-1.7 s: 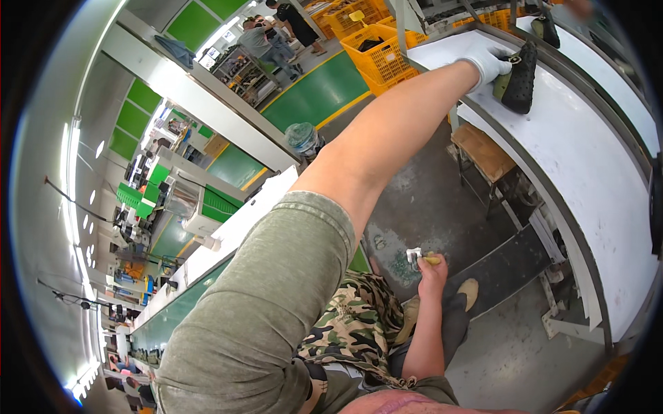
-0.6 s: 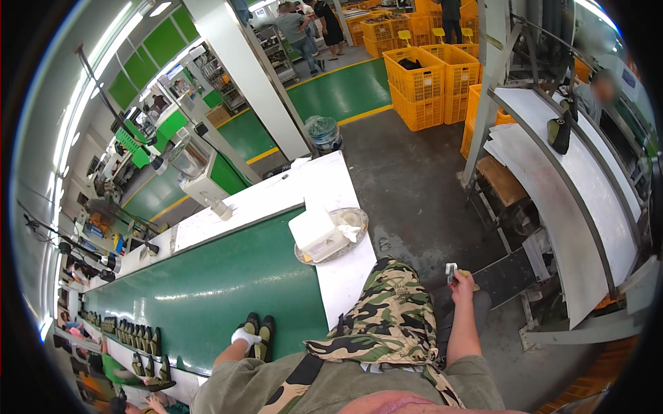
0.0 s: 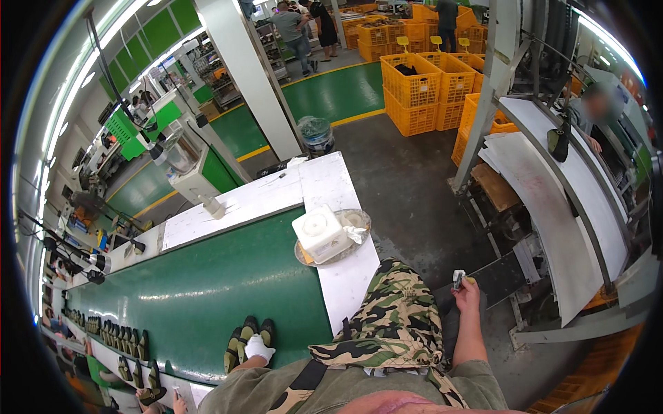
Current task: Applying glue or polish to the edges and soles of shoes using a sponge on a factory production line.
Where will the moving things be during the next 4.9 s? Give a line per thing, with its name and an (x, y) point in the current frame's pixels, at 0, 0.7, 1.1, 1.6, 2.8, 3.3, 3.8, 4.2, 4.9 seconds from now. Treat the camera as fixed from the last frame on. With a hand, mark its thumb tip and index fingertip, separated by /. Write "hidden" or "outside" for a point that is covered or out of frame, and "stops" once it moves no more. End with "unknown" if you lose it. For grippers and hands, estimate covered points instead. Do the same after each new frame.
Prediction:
yellow-handled sponge applicator: (462, 279) (459, 278) (459, 278) (449, 260) (339, 250) (352, 239) (360, 215) (367, 229) (403, 276)
olive and black shoe: (266, 334) (278, 344) (279, 347) (267, 307) (326, 269) (339, 258) (349, 272) (347, 278) (367, 261)
left hand: (273, 351)/(261, 338) (290, 360)/(272, 352) (287, 356)/(271, 353) (252, 298)/(266, 292) (344, 273)/(331, 249) (356, 273)/(342, 245) (349, 284)/(358, 254) (338, 269)/(359, 252) (360, 245)/(376, 234)
right hand: (464, 278)/(466, 277) (461, 277)/(463, 275) (464, 276)/(464, 276) (452, 258)/(453, 257) (333, 252)/(335, 240) (346, 238)/(354, 233) (357, 216)/(368, 213) (364, 231)/(376, 228) (400, 282)/(412, 276)

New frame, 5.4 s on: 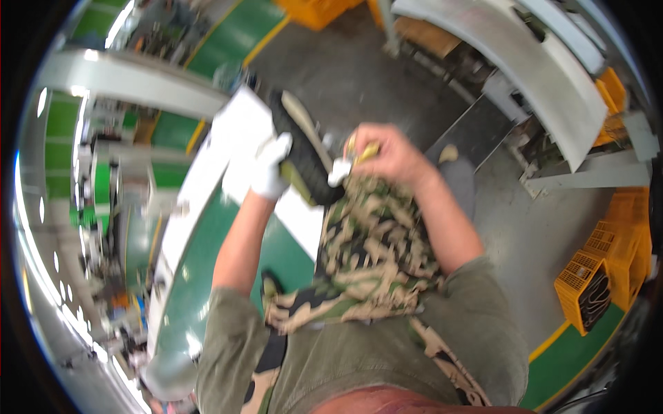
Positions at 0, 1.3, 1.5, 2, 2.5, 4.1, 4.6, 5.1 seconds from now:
yellow-handled sponge applicator: (352, 162) (418, 128) (420, 126) (404, 123) (355, 123) (250, 212) (268, 190) (236, 193)
olive and black shoe: (272, 295) (272, 295) (272, 295) (285, 286) (295, 302) (258, 221) (271, 216) (275, 203)
left hand: (285, 139)/(304, 121) (393, 49)/(391, 23) (258, 220)/(248, 214) (291, 287)/(277, 288) (299, 313)/(289, 312) (270, 218)/(246, 207) (272, 216)/(253, 197) (286, 231)/(270, 196)
right hand: (352, 171)/(362, 156) (421, 128)/(425, 128) (423, 124)/(422, 124) (408, 120)/(409, 120) (359, 119)/(359, 119) (246, 209)/(253, 201) (262, 189)/(271, 183) (233, 194)/(238, 185)

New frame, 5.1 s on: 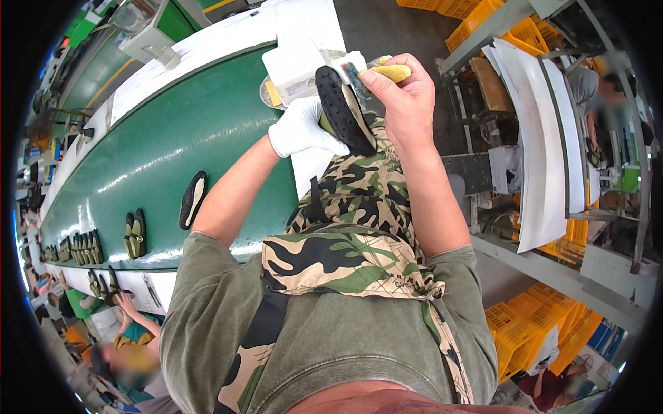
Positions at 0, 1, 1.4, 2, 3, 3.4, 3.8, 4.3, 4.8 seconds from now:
yellow-handled sponge applicator: (370, 76) (376, 121) (396, 130) (467, 142) (445, 146) (452, 150) (448, 151) (380, 71) (345, 62)
olive and black shoe: (344, 111) (340, 120) (366, 114) (533, 103) hidden hidden hidden hidden hidden
olive and black shoe: (193, 200) (193, 200) (193, 200) (193, 200) (193, 200) (193, 200) (193, 200) (213, 187) (222, 200)
left hand: (345, 146)/(348, 102) (324, 96)/(346, 92) (347, 82)/(362, 83) (499, 52)/(493, 54) unknown
right hand: (366, 73)/(380, 72) (373, 127)/(388, 121) (393, 137)/(409, 136) (464, 145)/(470, 147) (447, 147)/(448, 150) (456, 150)/(455, 151) (455, 153)/(453, 153) (379, 71)/(384, 69) (353, 65)/(352, 63)

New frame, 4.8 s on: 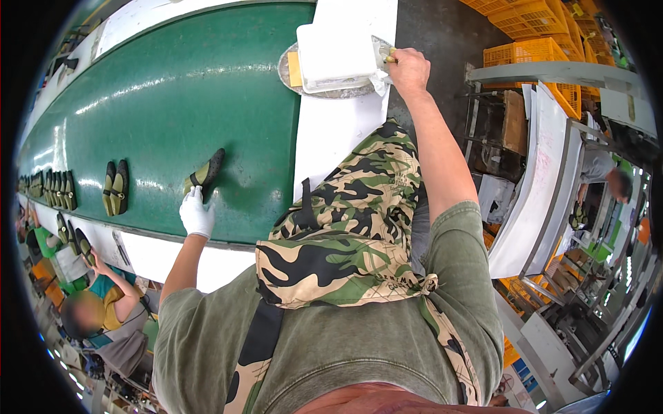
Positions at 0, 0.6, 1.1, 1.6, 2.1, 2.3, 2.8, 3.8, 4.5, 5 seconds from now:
yellow-handled sponge applicator: (386, 54) (387, 57) (401, 61) (431, 78) (440, 126) (433, 148) (451, 180) (424, 192) (445, 221) (475, 217)
olive and black shoe: (204, 175) (219, 173) (220, 172) (269, 92) (357, 178) (348, 158) (377, 150) (383, 178) (434, 188) (523, 238)
left hand: (212, 207)/(198, 187) (216, 192)/(207, 166) (225, 180)/(218, 175) (284, 112)/(272, 66) (395, 171)/(424, 151) (375, 150)/(401, 138) (397, 181)/(407, 123) (363, 165)/(404, 121) (425, 166)/(445, 124) (513, 224)/(529, 168)
right hand: (394, 61)/(393, 58) (396, 63)/(395, 59) (402, 62)/(408, 63) (434, 79)/(438, 77) (438, 127)/(452, 127) (431, 149)/(447, 144) (442, 178)/(465, 172) (422, 195)/(439, 186) (441, 223)/(454, 219) (467, 222)/(480, 221)

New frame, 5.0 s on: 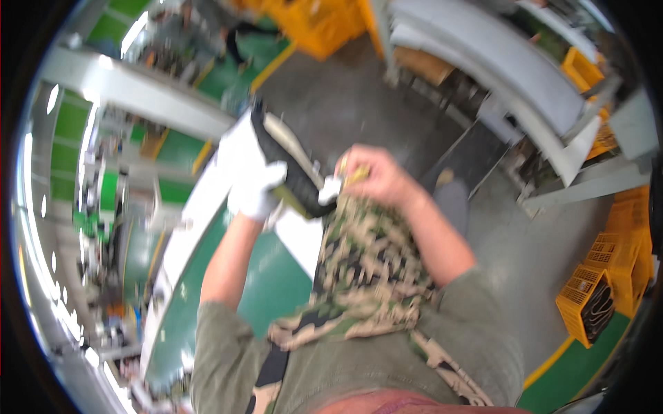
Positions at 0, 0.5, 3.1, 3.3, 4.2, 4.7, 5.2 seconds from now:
yellow-handled sponge applicator: (343, 181) (409, 172) (407, 168) (407, 168) (411, 160) (325, 186) (332, 199)
olive and black shoe: (291, 160) outside hidden hidden hidden hidden hidden
left hand: (286, 166)/(283, 129) outside (501, 49)/(527, 14) (329, 206)/(330, 180) (322, 294)/(322, 301) stops
right hand: (346, 190)/(355, 176) (408, 173)/(415, 172) (411, 167)/(413, 168) (409, 166)/(409, 166) (415, 157)/(412, 156) (327, 183)/(328, 181) (331, 197)/(333, 193)

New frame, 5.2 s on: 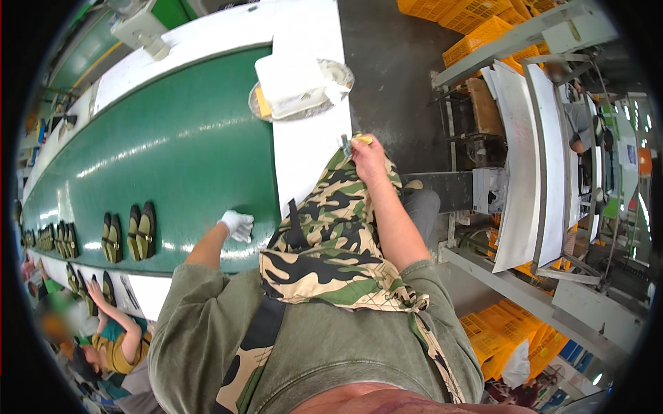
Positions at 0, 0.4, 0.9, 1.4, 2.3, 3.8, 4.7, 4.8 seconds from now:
left hand: (253, 218)/(249, 227) (249, 218)/(247, 226) (247, 194)/(249, 201) (275, 171)/(280, 171) (282, 171)/(286, 178) stops

